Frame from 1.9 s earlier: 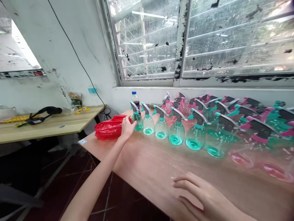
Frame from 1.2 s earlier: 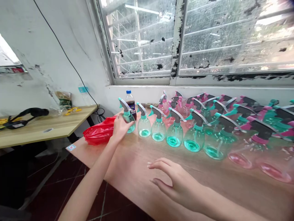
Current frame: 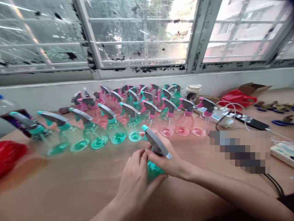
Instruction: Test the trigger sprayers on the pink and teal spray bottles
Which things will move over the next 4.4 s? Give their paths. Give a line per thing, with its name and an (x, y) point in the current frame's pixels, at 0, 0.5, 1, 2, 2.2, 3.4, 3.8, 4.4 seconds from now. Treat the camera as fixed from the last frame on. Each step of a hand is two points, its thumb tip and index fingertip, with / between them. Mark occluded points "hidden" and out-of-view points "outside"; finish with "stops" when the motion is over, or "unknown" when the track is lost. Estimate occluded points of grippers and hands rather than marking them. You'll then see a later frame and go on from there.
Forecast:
teal spray bottle with grey trigger head: (156, 157) (161, 147) (161, 144) (161, 146) stops
left hand: (165, 173)/(155, 152) (146, 154)/(149, 144) (147, 157)/(149, 149) stops
right hand: (149, 153)/(143, 138) (157, 143)/(146, 133) (149, 141)/(147, 134) (152, 141)/(146, 132) (153, 142)/(147, 132) (154, 143)/(149, 134) (154, 143)/(149, 134) (155, 143)/(152, 139)

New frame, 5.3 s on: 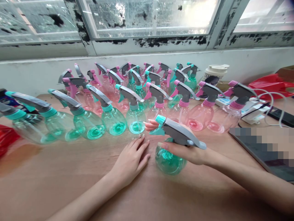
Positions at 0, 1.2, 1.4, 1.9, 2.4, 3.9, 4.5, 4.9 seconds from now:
teal spray bottle with grey trigger head: (171, 149) (170, 150) (170, 150) (170, 150) (171, 150) (2, 181) (22, 129) (19, 132)
left hand: (148, 154)/(150, 146) (148, 154)/(149, 146) (148, 154)/(149, 146) (148, 154)/(150, 145) (148, 154)/(150, 145) outside (5, 126)/(4, 121) outside
right hand: (160, 146)/(148, 127) (158, 144)/(149, 129) (158, 144)/(148, 130) (158, 145)/(151, 134) (159, 145)/(152, 131) outside/(42, 188) (86, 193)/(95, 172) (89, 189)/(98, 170)

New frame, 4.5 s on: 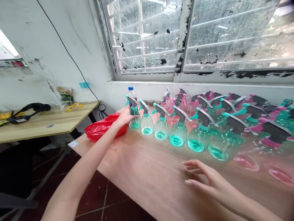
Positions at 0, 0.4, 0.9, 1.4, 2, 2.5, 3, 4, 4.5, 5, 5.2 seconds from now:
teal spray bottle with grey trigger head: (146, 121) (146, 121) (147, 121) (142, 128) (201, 171) outside outside outside outside outside outside
left hand: (137, 112)/(135, 109) (136, 118)/(134, 112) (152, 121)/(142, 118) (146, 127)/(136, 125) (205, 180)/(187, 158) outside/(274, 189) (242, 190)/(243, 179) (248, 196)/(246, 179) stops
right hand: (188, 180)/(184, 167) (189, 178)/(185, 167) (192, 180)/(187, 169) (149, 148)/(150, 138) (198, 180)/(193, 146) outside outside outside outside outside outside

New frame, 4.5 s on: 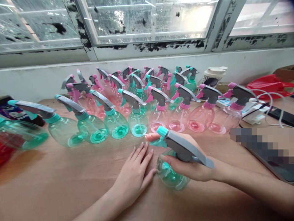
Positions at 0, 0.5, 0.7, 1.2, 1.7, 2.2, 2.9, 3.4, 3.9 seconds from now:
right hand: (165, 156)/(155, 147) (161, 160)/(158, 154) (161, 161)/(158, 153) (162, 161)/(154, 146) (163, 159)/(157, 149) (162, 162)/(154, 143) (163, 161)/(153, 142) (163, 156)/(160, 152) (163, 158)/(155, 144)

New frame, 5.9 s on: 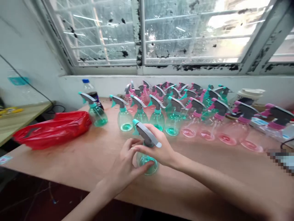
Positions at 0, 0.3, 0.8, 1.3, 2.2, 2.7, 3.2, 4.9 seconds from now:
teal spray bottle with grey trigger head: (147, 153) (103, 139) (104, 123) (108, 117) (110, 112) stops
teal spray bottle with grey trigger head: (124, 117) (124, 117) (124, 119) (125, 118) (127, 138) (154, 161) stops
left hand: (151, 160)/(147, 145) (105, 142)/(100, 134) (106, 124)/(102, 119) (109, 118)/(106, 116) (113, 138)/(113, 132) (135, 131)/(128, 119) (148, 128)/(139, 116) unknown
right hand: (132, 150)/(137, 130) (120, 150)/(122, 133) (112, 104)/(119, 99) (115, 101)/(121, 105) (111, 118)/(118, 121) (153, 146)/(153, 126) (229, 143)/(262, 125) (181, 139)/(172, 133)

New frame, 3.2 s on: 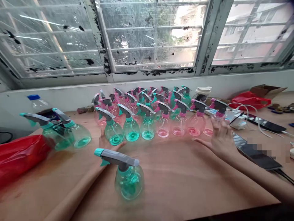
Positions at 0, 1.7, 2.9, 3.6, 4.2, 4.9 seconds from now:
teal spray bottle with grey trigger head: (128, 177) (128, 177) (169, 156) (168, 152) stops
right hand: (195, 138)/(212, 118) (158, 143)/(149, 140) (163, 146)/(154, 138) (161, 142)/(156, 136) stops

